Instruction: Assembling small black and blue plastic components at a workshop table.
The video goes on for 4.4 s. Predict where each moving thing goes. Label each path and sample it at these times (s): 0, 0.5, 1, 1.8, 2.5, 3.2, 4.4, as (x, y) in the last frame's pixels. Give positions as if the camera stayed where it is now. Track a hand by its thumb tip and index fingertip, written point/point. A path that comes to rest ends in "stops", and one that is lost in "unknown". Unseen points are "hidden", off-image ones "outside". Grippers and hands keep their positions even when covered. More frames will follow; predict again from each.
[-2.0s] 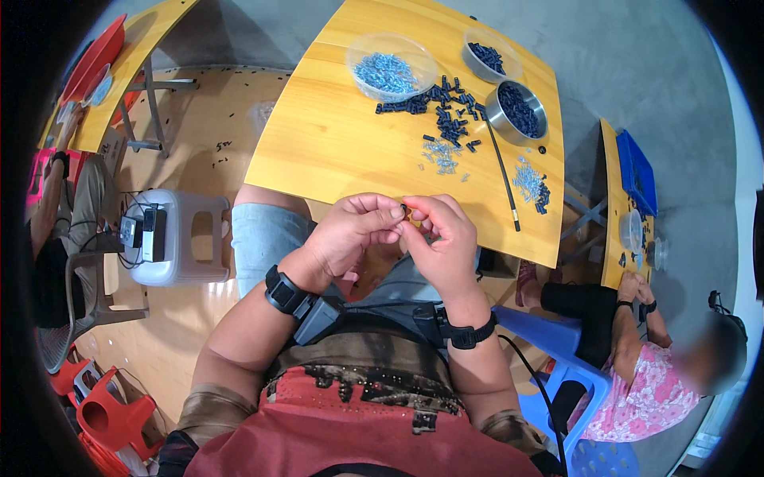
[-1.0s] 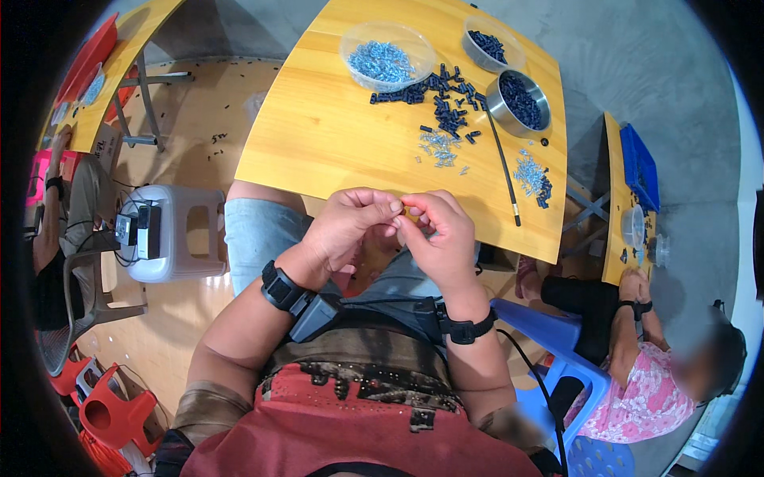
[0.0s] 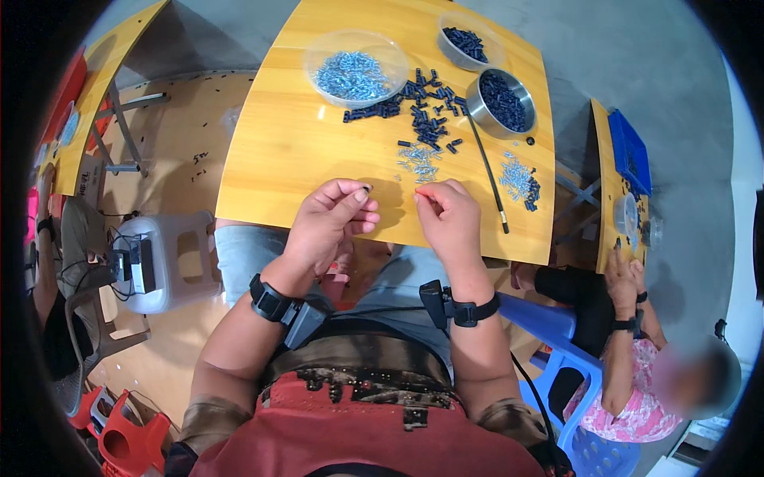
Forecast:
small black plastic piece: (366, 188) (368, 193) (370, 197) (373, 198) (376, 200) (391, 222) (387, 233)
tiny pale blue pin: hidden hidden hidden hidden (384, 212) (394, 230) hidden
right hand: (419, 199)/(421, 196) (400, 184)/(401, 182) (407, 193)/(410, 190) (409, 190)/(408, 185) (394, 219)/(399, 217) (397, 238)/(398, 232) (402, 241)/(399, 233)

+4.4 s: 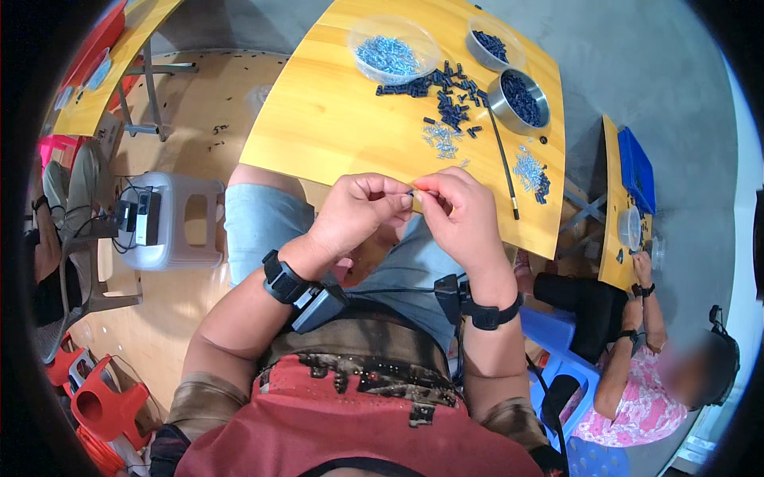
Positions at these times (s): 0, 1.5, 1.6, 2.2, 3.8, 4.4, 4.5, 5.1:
small black plastic piece: (409, 193) (418, 174) (418, 174) (414, 162) (404, 157) (403, 157) (403, 157) (419, 180)
small black plastic sleeve: hidden hidden hidden hidden hidden (467, 100) (475, 124) (429, 177)
left hand: (405, 201)/(410, 198) (408, 179)/(413, 181) (408, 178)/(412, 179) (405, 165)/(410, 168) (395, 161)/(399, 158) unknown
right hand: (424, 201)/(422, 193) (614, 325)/(596, 323) (619, 368)/(602, 368) unknown

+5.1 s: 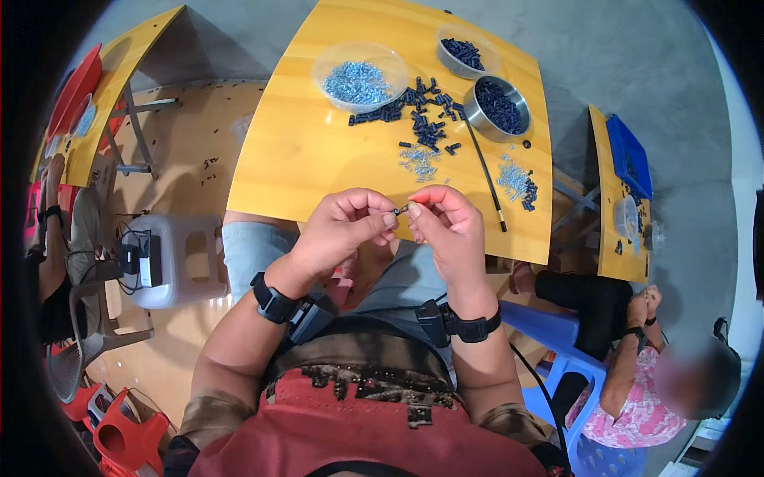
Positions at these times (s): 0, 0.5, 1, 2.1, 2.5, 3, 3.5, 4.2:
small black plastic piece: (395, 212) (401, 228) (400, 233) (391, 218) (393, 210) (394, 215) hidden hidden
small black plastic sleeve: (405, 209) (408, 225) (406, 228) (394, 214) hidden hidden hidden hidden
left hand: (386, 219)/(392, 215) (396, 238)/(400, 231) (390, 239)/(395, 238) (383, 223)/(386, 226) (381, 212)/(388, 219) (385, 223)/(393, 223) (387, 235)/(394, 237) (380, 240)/(388, 246)
right hand: (412, 210)/(412, 204) (416, 228)/(417, 220) (412, 235)/(411, 226) (397, 228)/(398, 214) (389, 232)/(400, 205) (394, 239)/(400, 211) (395, 251)/(398, 230) (389, 253)/(395, 243)

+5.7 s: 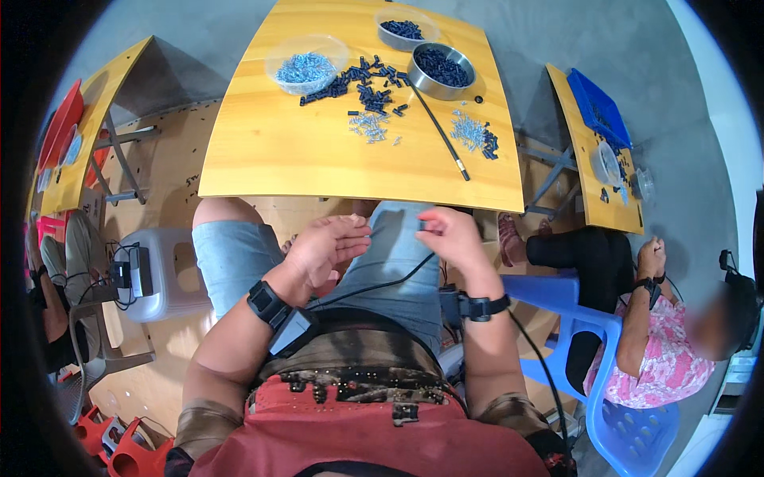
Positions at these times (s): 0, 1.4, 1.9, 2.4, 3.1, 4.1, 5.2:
small black plastic piece: hidden hidden hidden (388, 115) (343, 167) hidden (356, 163)
left hand: (352, 223)/(362, 227) (322, 187)/(333, 187) (322, 162)/(334, 163) (320, 163)/(332, 163) (331, 165)/(341, 161) (345, 174)/(348, 174) (343, 164)/(349, 168)
right hand: (417, 237)/(419, 221) (397, 136)/(398, 133) (389, 120)/(389, 119) (391, 120)/(394, 117) (347, 175)/(352, 165) (357, 186)/(358, 171) (418, 168)/(420, 163)

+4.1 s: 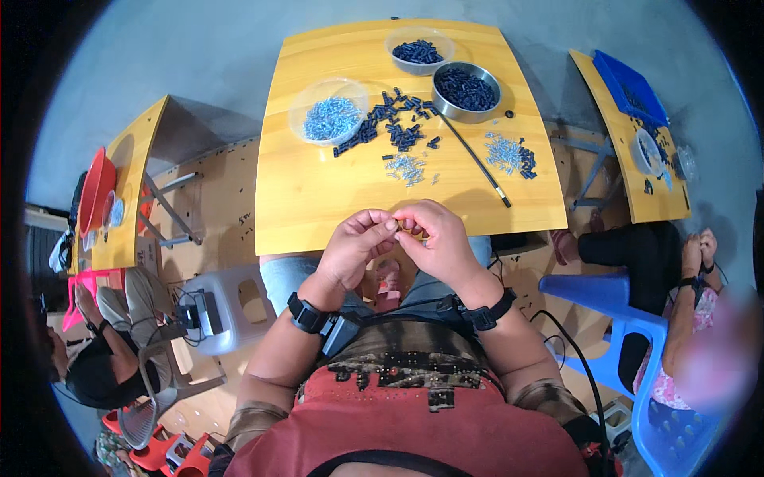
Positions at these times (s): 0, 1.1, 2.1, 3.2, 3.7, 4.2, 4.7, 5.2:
small black plastic piece: hidden (397, 205) (393, 205) (401, 221) (383, 212) (387, 215) (392, 218) (393, 222)
tiny pale blue pin: hidden hidden hidden (411, 214) (407, 222) (394, 218) (395, 216) hidden
left hand: (388, 223)/(392, 222) (385, 209)/(392, 211) (382, 209)/(388, 210) (393, 231)/(397, 224) (378, 220)/(385, 211) (373, 221)/(380, 212) (381, 226)/(387, 217) (388, 227)/(394, 223)
right hand: (401, 236)/(399, 221) (458, 200)/(459, 195) (436, 191)/(435, 189) (415, 216)/(412, 210) (414, 228)/(411, 220) (401, 225)/(399, 218) stops

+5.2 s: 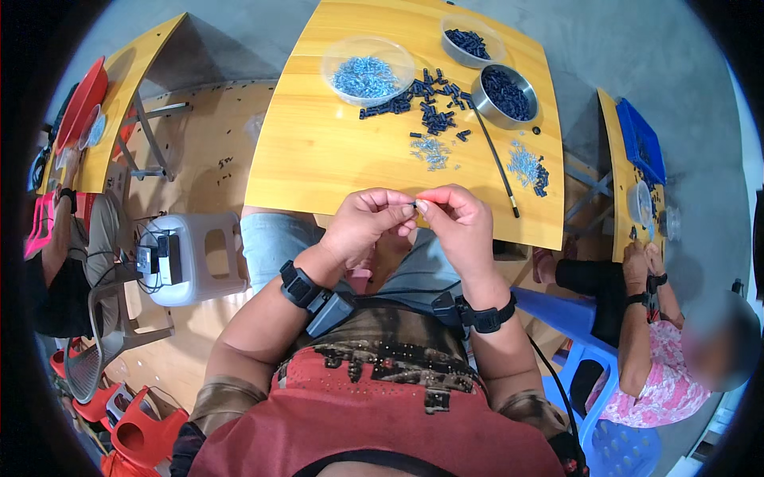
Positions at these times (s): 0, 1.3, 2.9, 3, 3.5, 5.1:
small black plastic piece: (413, 205) (416, 198) (379, 165) (378, 167) (386, 172) (410, 207)
small black plastic sleeve: hidden hidden hidden hidden (451, 108) (419, 218)
left hand: (406, 209)/(412, 206) (408, 202)/(414, 207) (374, 169)/(379, 171) (374, 170)/(379, 172) (379, 175)/(383, 179) (404, 216)/(406, 209)
right hand: (420, 206)/(421, 203) (418, 214)/(420, 191) (461, 138)/(463, 132) (461, 134)/(462, 129) (452, 112)/(455, 107) (419, 222)/(422, 199)

